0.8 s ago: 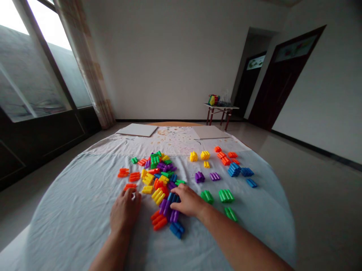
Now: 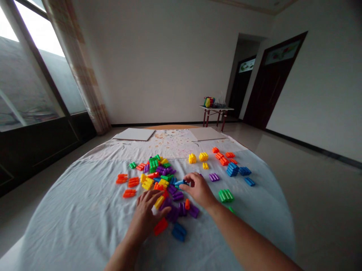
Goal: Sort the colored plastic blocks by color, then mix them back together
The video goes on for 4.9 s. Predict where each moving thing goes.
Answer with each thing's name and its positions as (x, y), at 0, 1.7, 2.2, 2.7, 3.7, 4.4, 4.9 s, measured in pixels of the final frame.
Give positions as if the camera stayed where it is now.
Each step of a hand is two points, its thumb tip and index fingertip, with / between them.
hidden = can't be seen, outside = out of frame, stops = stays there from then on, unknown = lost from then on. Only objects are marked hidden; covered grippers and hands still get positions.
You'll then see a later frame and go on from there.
blue ridged block: (180, 183) (246, 166) (245, 169) stops
purple ridged block: (168, 215) (168, 215) (168, 215) (168, 215) (179, 220) (179, 219) (185, 202)
blue two-tube block: (179, 232) (179, 232) (179, 232) (179, 232) (184, 239) (181, 246) (181, 246)
right hand: (180, 188)/(183, 183) (249, 170)/(243, 162) (253, 173)/(245, 166) (243, 169)/(237, 161) (176, 228)/(171, 213) (188, 220)/(174, 214) (190, 210)/(184, 193)

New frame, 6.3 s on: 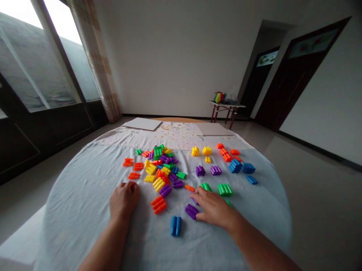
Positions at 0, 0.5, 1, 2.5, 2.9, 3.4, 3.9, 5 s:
purple two-tube block: hidden hidden hidden (215, 175) (231, 174) (228, 177) (224, 178) (218, 176)
purple ridged block: (192, 212) (173, 201) (172, 194) stops
blue two-tube block: (176, 226) (176, 226) (171, 205) (171, 202) stops
right hand: (198, 217)/(190, 199) (174, 214)/(174, 201) (168, 197)/(167, 188) (211, 183)/(206, 169) (228, 180)/(223, 173) (230, 181)/(223, 174) (224, 180)/(222, 177) unknown

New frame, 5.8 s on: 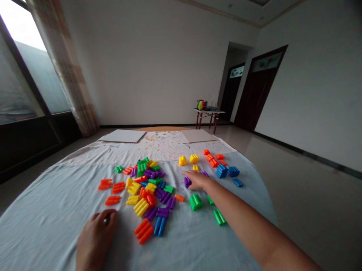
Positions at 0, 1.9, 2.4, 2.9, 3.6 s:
right hand: (191, 188)/(181, 175) (212, 198)/(210, 189) (215, 210)/(208, 192) (218, 200)/(217, 193) (200, 223)/(197, 211)

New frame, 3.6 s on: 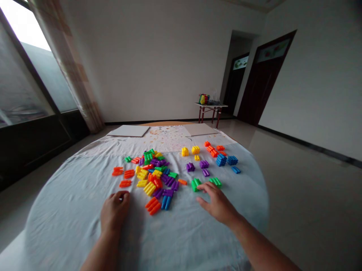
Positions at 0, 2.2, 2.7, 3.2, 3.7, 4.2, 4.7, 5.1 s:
right hand: (199, 199)/(197, 190) (218, 173)/(211, 167) (220, 169)/(215, 168) (202, 163)/(204, 157) (200, 164)/(202, 157) (192, 171)/(190, 162) (200, 160)/(196, 157) (199, 162)/(194, 161)

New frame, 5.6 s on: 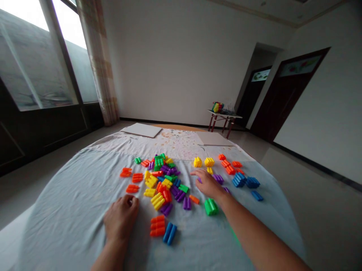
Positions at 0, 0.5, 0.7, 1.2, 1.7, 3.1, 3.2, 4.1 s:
purple ridged block: (179, 196) (179, 201) (179, 201) (219, 180) (218, 177) stops
purple two-tube block: (187, 203) (187, 203) (187, 203) (187, 203) (187, 203) (232, 186) (230, 186) (227, 189)
right hand: (197, 181)/(189, 175) (180, 204)/(178, 197) (181, 206)/(177, 198) (222, 187)/(223, 179) (212, 193)/(211, 186) (235, 192)/(225, 180) (234, 194)/(224, 183) (159, 238)/(156, 218)

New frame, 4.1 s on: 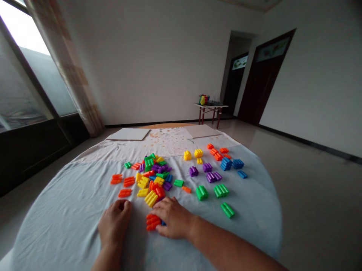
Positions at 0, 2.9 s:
orange ridged block: (153, 221) (231, 148)
right hand: (155, 231)/(150, 215) (235, 149)/(229, 146)

